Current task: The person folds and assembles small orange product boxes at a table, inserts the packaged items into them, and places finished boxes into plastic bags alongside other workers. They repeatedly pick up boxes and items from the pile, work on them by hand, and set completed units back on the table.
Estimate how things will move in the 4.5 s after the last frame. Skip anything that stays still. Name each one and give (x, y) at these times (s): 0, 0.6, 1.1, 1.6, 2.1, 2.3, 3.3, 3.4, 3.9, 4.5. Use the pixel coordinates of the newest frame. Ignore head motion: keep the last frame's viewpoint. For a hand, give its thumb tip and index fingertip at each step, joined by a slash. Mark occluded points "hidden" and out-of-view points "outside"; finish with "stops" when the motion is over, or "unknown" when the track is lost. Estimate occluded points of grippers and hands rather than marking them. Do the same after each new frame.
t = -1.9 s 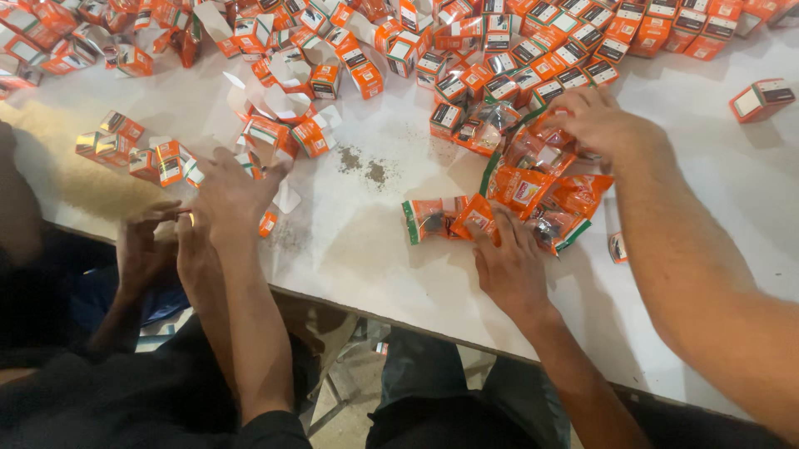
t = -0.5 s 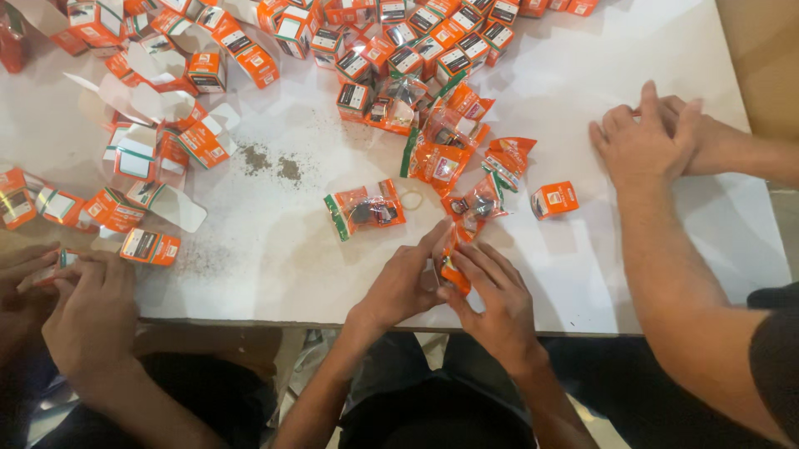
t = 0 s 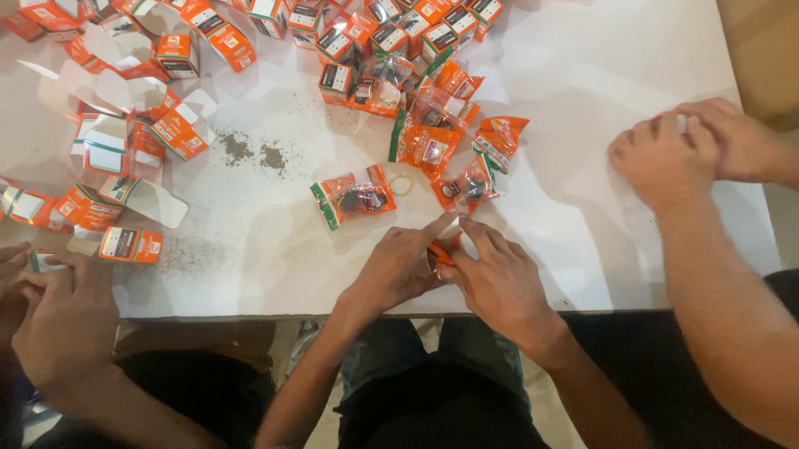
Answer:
small orange product box: (444, 254) (439, 250) (435, 241) (435, 238) (438, 247) (436, 247) (486, 224) (495, 223) stops
orange plastic parts packet: (355, 196) (355, 196) (355, 196) (355, 196) (355, 196) (355, 196) (360, 194) (377, 209) (455, 262) (476, 251)
left hand: (445, 279)/(452, 210) (434, 274)/(447, 205) (431, 244)/(418, 227) (425, 265)/(429, 232) (426, 263)/(429, 254) (423, 270)/(428, 258) (356, 216)/(352, 185) (378, 226)/(367, 200) (257, 159)/(239, 123) (401, 225)/(359, 171)
right hand: (447, 273)/(453, 252) (431, 271)/(442, 241) (442, 264)/(456, 227) (439, 271)/(436, 234) (446, 262)/(458, 263) (444, 271)/(450, 254) (466, 251)/(473, 227) (446, 264)/(460, 229) (467, 279)/(445, 252) (475, 258)/(491, 232)

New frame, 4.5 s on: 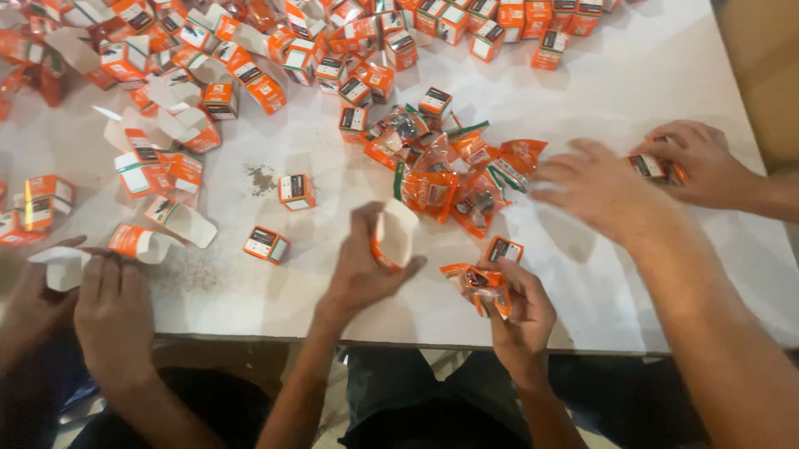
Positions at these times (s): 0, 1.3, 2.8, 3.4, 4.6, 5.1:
orange plastic parts packet: (481, 284) (443, 274) hidden hidden hidden hidden
small orange product box: (392, 237) (442, 275) (438, 261) (437, 265) (432, 275) (570, 221)
left hand: (411, 256)/(373, 205) (446, 301)/(432, 258) (440, 287)/(431, 255) (433, 289)/(433, 273) (425, 297)/(432, 279) (341, 197)/(320, 164)
right hand: (482, 292)/(497, 266) (440, 293)/(442, 268) (442, 289)/(453, 261) (443, 288)/(445, 275) (440, 299)/(438, 287) (441, 246)/(436, 214)

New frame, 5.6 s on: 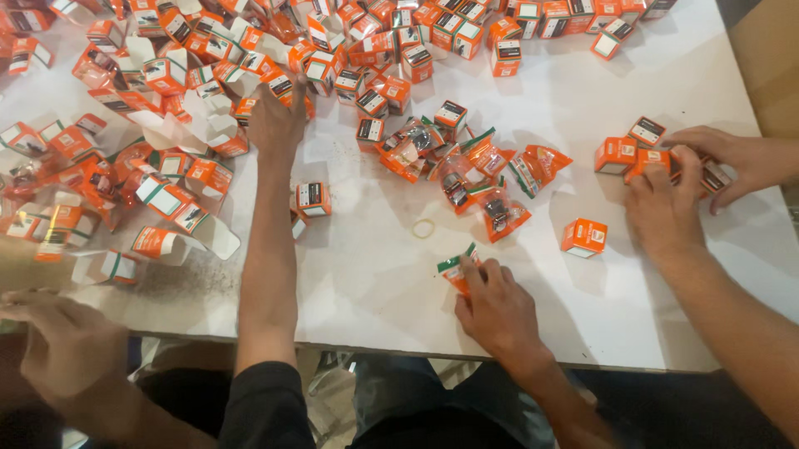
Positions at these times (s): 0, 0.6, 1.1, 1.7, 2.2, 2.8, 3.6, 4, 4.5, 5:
orange plastic parts packet: (459, 271) (462, 296) (474, 286) (526, 294) (503, 296) (460, 307) (448, 282) (441, 289) (434, 291) hidden
small orange product box: hidden (322, 129) (314, 119) (446, 309) (448, 297) (459, 307) (448, 275) (429, 282) (425, 283) (454, 290)
left hand: (309, 84)/(268, 95) (335, 147)/(318, 108) (331, 140)/(300, 97) (450, 334)/(445, 312) (471, 332)/(448, 263) (467, 329)/(462, 264) (447, 301)/(429, 263) (439, 297)/(424, 265) (442, 293)/(442, 260) (434, 301)/(434, 276)
right hand: (461, 294)/(464, 260) (456, 304)/(466, 276) (471, 296)/(478, 257) (533, 298)/(541, 268) (501, 305)/(515, 278) (464, 326)/(472, 313) (445, 302)/(447, 281) (658, 369)/(680, 310) (479, 316)/(488, 288) (470, 319)/(461, 287)

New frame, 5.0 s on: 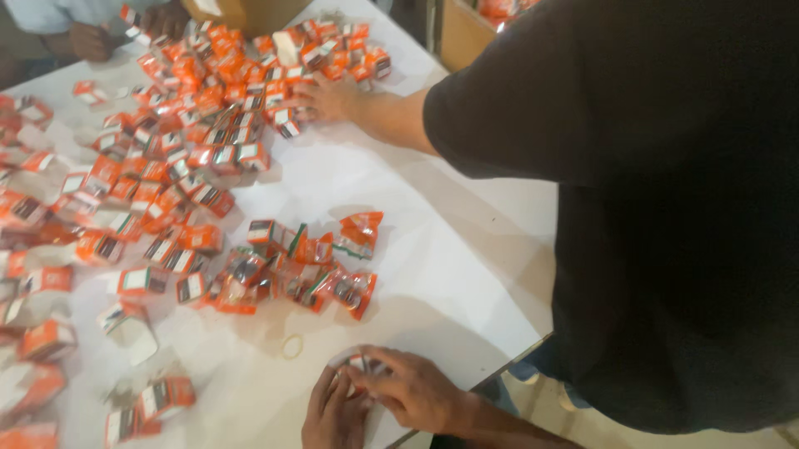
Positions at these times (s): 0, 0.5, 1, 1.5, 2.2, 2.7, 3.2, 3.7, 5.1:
small orange product box: (361, 370) (364, 396) (359, 383) (354, 384) (365, 356) (383, 296) (383, 296) (381, 297) (407, 262)
small orange product box: (126, 326) (126, 326) (126, 326) (126, 326) (126, 326) (126, 326) (198, 344) (270, 362) (355, 362)
orange plastic parts packet: (350, 291) (350, 291) (350, 291) (350, 291) (350, 291) (350, 291) (350, 291) (350, 291) (352, 349)
left hand: (354, 390)/(342, 366) (366, 402)/(343, 403) (364, 408)/(360, 382) (363, 407)/(354, 397) (368, 380)/(359, 365) (250, 348)/(220, 327) (172, 302)/(157, 270) (252, 362)/(246, 328) (382, 385)/(350, 350)
right hand: (377, 395)/(349, 374) (386, 395)/(386, 393) (373, 389)/(360, 374) (376, 398)/(361, 387) (384, 368)/(374, 356) (423, 309)/(423, 269) (431, 363)/(467, 297) (414, 344)/(409, 312) (381, 349)/(383, 346)

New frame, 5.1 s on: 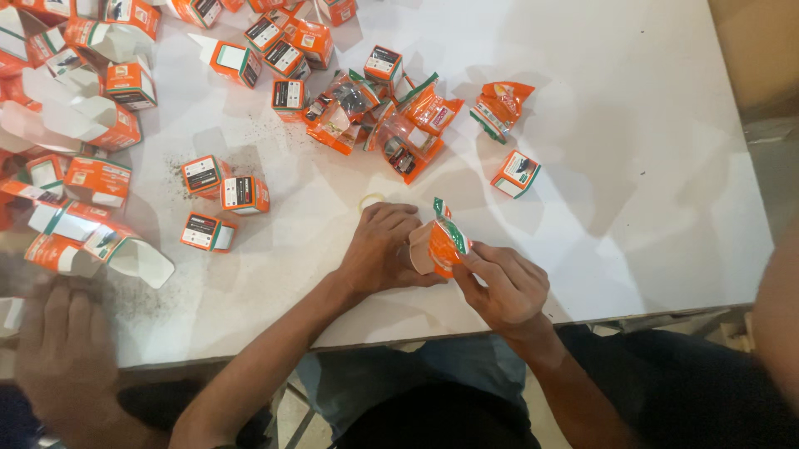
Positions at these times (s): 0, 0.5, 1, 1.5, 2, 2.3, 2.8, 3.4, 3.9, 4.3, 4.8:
small orange product box: (424, 249) (428, 264) (420, 261) (405, 224) (420, 232) (417, 234) (419, 226) (377, 183) (360, 179) (361, 185) (358, 203)
orange plastic parts packet: (446, 241) (478, 129) (516, 120) (459, 210) (426, 237) (420, 244) (417, 229) (372, 184) hidden hidden hidden
left hand: (438, 280)/(421, 235) (435, 290)/(422, 249) (426, 288)/(416, 248) (419, 249)/(398, 206) (430, 266)/(422, 215) (430, 260)/(414, 218) (409, 252)/(398, 214) (360, 203)/(348, 173) (341, 178)/(351, 163) (341, 203)/(345, 184) (334, 197)/(340, 176)
right hand: (465, 252)/(476, 252) (484, 151)/(481, 126) (525, 139)/(513, 125) (462, 229)/(473, 197) (445, 265)/(429, 237) (433, 245)/(431, 236) (410, 256)/(423, 218) (374, 212)/(379, 169) (373, 217)/(360, 188) (369, 219)/(362, 193) (380, 222)/(371, 205)

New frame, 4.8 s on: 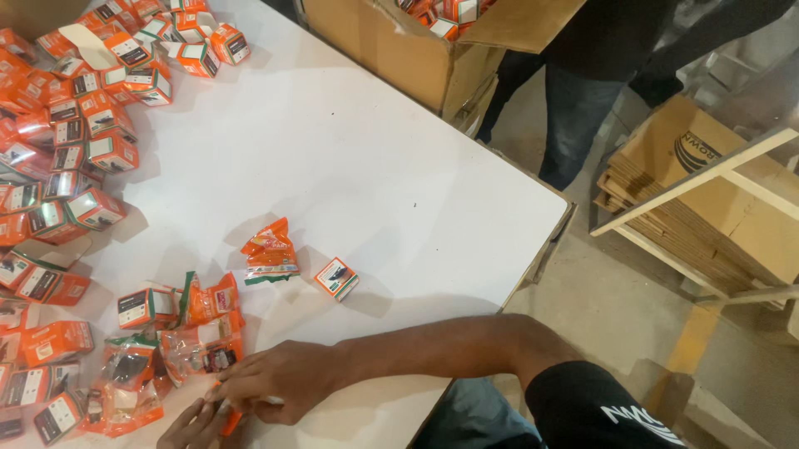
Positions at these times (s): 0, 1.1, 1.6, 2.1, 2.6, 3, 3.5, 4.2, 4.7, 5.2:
small orange product box: (225, 409) hidden hidden (237, 282) stops
small orange product box: outside outside outside outside outside outside (296, 367) (328, 356) (316, 359) (312, 362)
orange plastic parts packet: (201, 348) hidden hidden (176, 318) outside (264, 399) (375, 396) (296, 387) (302, 368) (300, 378)
right hand: (255, 409)/(231, 405) (237, 398)/(230, 389) (233, 402)/(223, 391) (235, 352)/(190, 325) outside (272, 401)/(251, 388) (378, 348)/(383, 375) (322, 376)/(311, 355) (311, 360)/(309, 356) (316, 404)/(304, 358)

